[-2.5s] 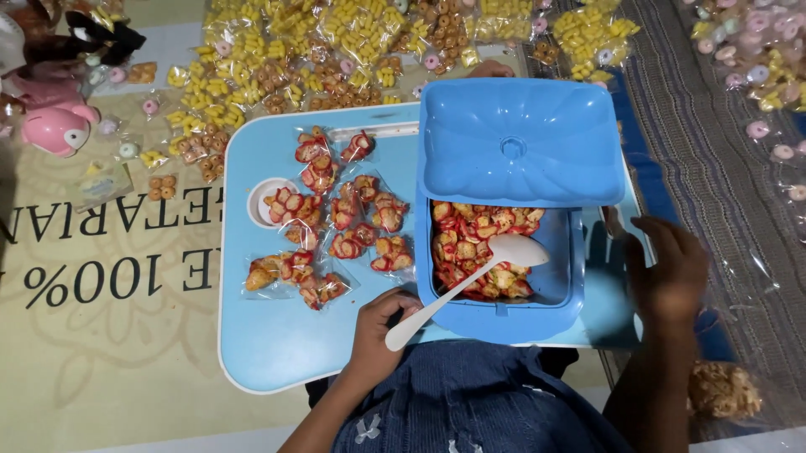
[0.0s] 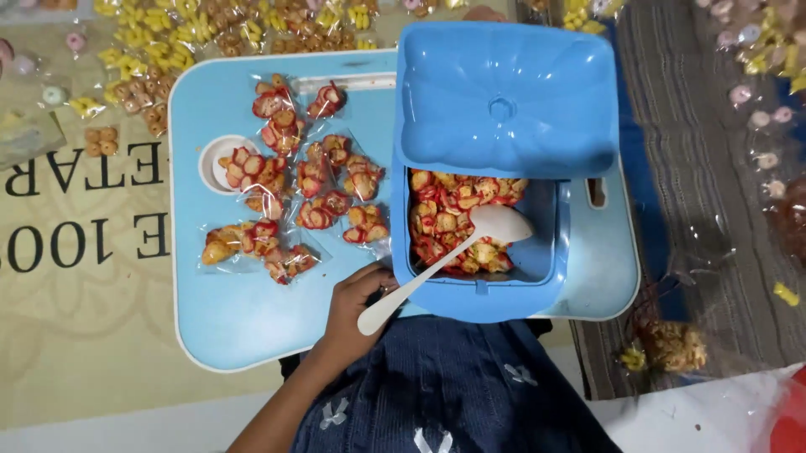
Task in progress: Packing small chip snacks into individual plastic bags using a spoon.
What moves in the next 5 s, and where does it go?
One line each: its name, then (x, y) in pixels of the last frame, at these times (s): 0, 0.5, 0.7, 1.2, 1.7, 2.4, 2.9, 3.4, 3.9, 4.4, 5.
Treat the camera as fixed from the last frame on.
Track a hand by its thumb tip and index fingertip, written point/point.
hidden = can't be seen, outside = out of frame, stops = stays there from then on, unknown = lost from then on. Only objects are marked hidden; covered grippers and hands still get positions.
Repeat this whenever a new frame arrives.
white plastic spoon: (451, 257) (451, 257) (451, 257) (451, 257) (451, 257) (451, 257) (451, 257) (451, 257) (451, 257) (451, 257) (479, 279)
small clear plastic bag: hidden hidden hidden hidden (438, 332) (437, 326) (437, 325) (437, 326) (437, 325) (433, 330) (405, 323)
left hand: (399, 284)/(401, 298) (393, 305)/(395, 296) (409, 299)/(406, 291) (410, 307)/(412, 298) (420, 321)/(417, 314) (416, 318)/(419, 310) (417, 318)/(418, 310) (419, 317)/(419, 310) (415, 318)/(417, 311) (412, 320)/(413, 306) (412, 322)/(411, 318)

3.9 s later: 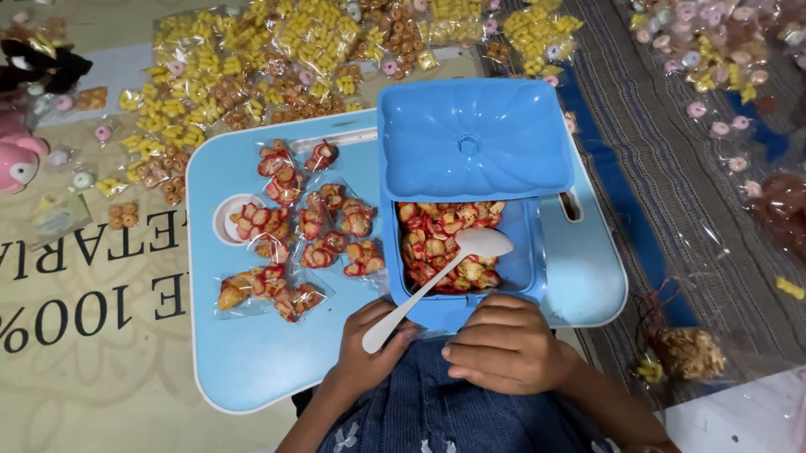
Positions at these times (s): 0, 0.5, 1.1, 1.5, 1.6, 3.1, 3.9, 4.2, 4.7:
white plastic spoon: (441, 277) (441, 277) (465, 287) (555, 256) (556, 259) (493, 271) (575, 256) (528, 299) (486, 312)
small clear plastic bag: (433, 336) (430, 341) (405, 339) (428, 338) (427, 338) (435, 340) (426, 342) (419, 368) (451, 366)
left hand: (414, 333)/(416, 327) (412, 336)/(412, 323) (412, 337)/(411, 334) (414, 335)/(415, 330) (415, 335)/(416, 329) (419, 337)/(419, 330) (419, 353)/(417, 350) (405, 367)/(402, 362) (423, 366)/(426, 362)
right hand: (446, 368)/(448, 354) (444, 374)/(445, 360) (420, 347)/(411, 340) (583, 275)/(605, 270) (593, 284)/(625, 279) (519, 387)/(521, 342) (677, 263)/(656, 251) (611, 372)/(619, 375) (485, 384)/(494, 354)

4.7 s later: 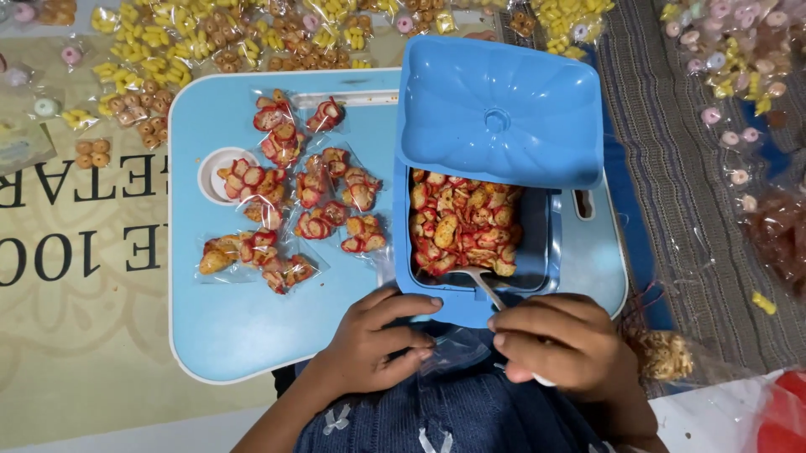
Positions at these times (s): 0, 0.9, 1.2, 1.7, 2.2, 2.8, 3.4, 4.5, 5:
white plastic spoon: (494, 299) (623, 284) (555, 243) (534, 293) (560, 258) (565, 253) (522, 256) (505, 251) (572, 253)
right hand: (493, 375)/(503, 344) (759, 357)/(691, 260) (624, 180)/(628, 170) (578, 303)/(582, 311) (631, 231)/(665, 182) (640, 251)/(702, 244) (558, 251)/(599, 212) (536, 247)/(575, 212) (656, 251)/(765, 220)

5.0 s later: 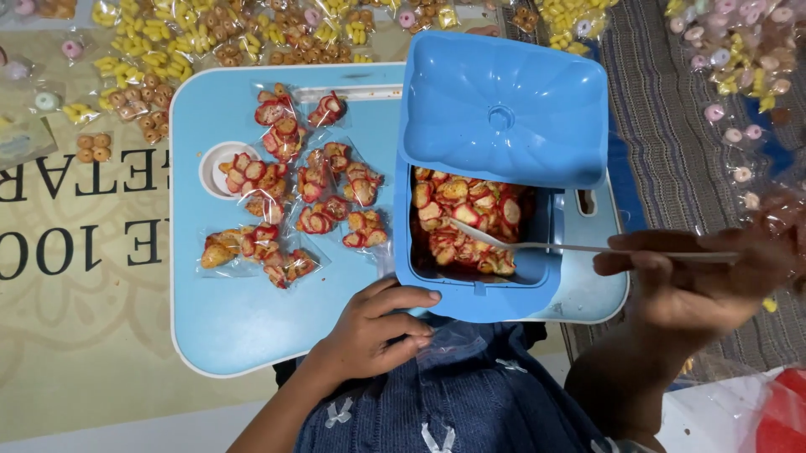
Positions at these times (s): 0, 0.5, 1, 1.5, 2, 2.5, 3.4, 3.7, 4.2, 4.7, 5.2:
white plastic spoon: (573, 248) (548, 289) (531, 281) (525, 267) (541, 257) (537, 256) (544, 259) (625, 260) (658, 264) (640, 263) (642, 263)
small clear plastic bag: (453, 341) (451, 340) (453, 341) (453, 339) (423, 336) (420, 247) (418, 220) (417, 177) (445, 158) (440, 179) (415, 163)
spoonful of red-edged chips: hidden hidden hidden (448, 222) (450, 233) (448, 235) (456, 243) (508, 237) (527, 246) (516, 252) (518, 281)
left hand: (427, 336)/(424, 336) (424, 336)/(424, 336) (426, 336)/(426, 335) (425, 335)/(426, 334) (407, 325)/(403, 331) (394, 244)/(396, 231) (381, 211)/(380, 202) (396, 182)/(386, 128) (411, 150)/(410, 94) (414, 170)/(420, 134) (397, 152)/(383, 157)
right hand: (657, 245)/(765, 214) (598, 330)/(599, 316) (592, 322)/(637, 330) (584, 301)/(622, 312) (620, 271)/(660, 276) (612, 280)/(650, 280) (628, 264)/(669, 267) (765, 258)/outside outside/(782, 322) outside/(798, 275) (788, 273)/outside

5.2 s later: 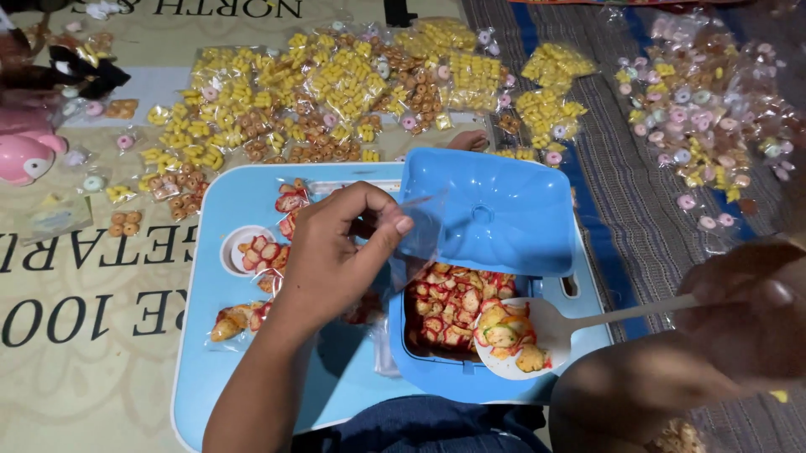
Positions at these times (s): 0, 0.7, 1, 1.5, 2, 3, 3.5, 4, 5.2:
white plastic spoon: (611, 317) (614, 278) (527, 268) (508, 266) (536, 258) stops
small clear plastic bag: (419, 233) (418, 218) (412, 237) (492, 301) (483, 319) (510, 337) (455, 250) (469, 238) (481, 282)
spoonful of red-edged chips: (509, 335) (516, 311) (470, 315) hidden hidden hidden hidden hidden hidden
left hand: (405, 224)/(394, 228) (406, 233)/(412, 230) (380, 238)/(410, 239) (471, 321)/(456, 318) (490, 350)/(456, 336) (477, 346)/(482, 341) (447, 275)/(449, 253) (445, 264)/(444, 261) (463, 318)/(467, 305)
right hand: (726, 324)/(736, 306) (751, 231)/(748, 205) (576, 238)/(575, 225) (545, 320)/(537, 262) (500, 340)/(494, 316) (533, 337)/(527, 298) (509, 281)/(500, 255) (482, 279)/(517, 202) (483, 350)/(477, 331)

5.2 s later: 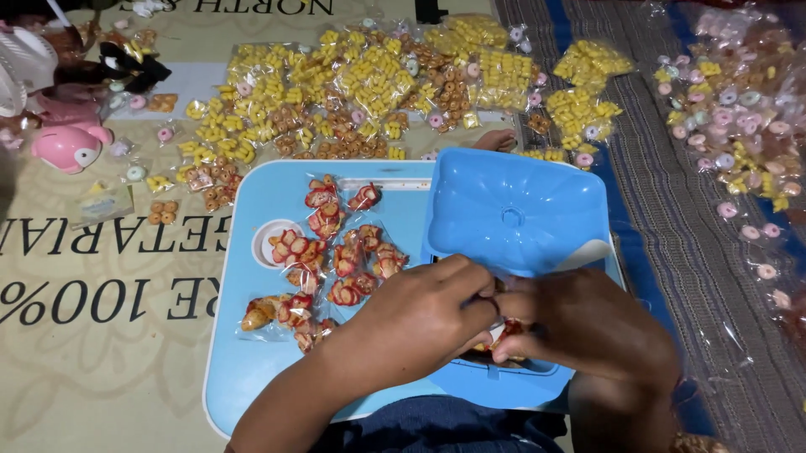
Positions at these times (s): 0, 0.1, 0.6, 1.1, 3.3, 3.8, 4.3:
white plastic spoon: (560, 266) (560, 266) (560, 266) (560, 266) (624, 284) (632, 289) (616, 354)
small clear plastic bag: (500, 289) (500, 295) (486, 290) (451, 236) (475, 261) (472, 261) (460, 249)
spoonful of red-edged chips: hidden hidden hidden hidden (524, 255) (478, 265) (462, 264)
left hand: (481, 326)/(485, 313) (476, 321)/(477, 313) (471, 313)/(460, 305) (426, 261)/(421, 252) (465, 285)/(449, 285) (472, 284)/(463, 280) (447, 265)/(444, 268)
right hand: (499, 358)/(494, 339) (501, 345)/(494, 327) (501, 336)/(490, 309) (595, 248)/(604, 204) (788, 340)/(768, 321) (764, 307)/(754, 378) outside

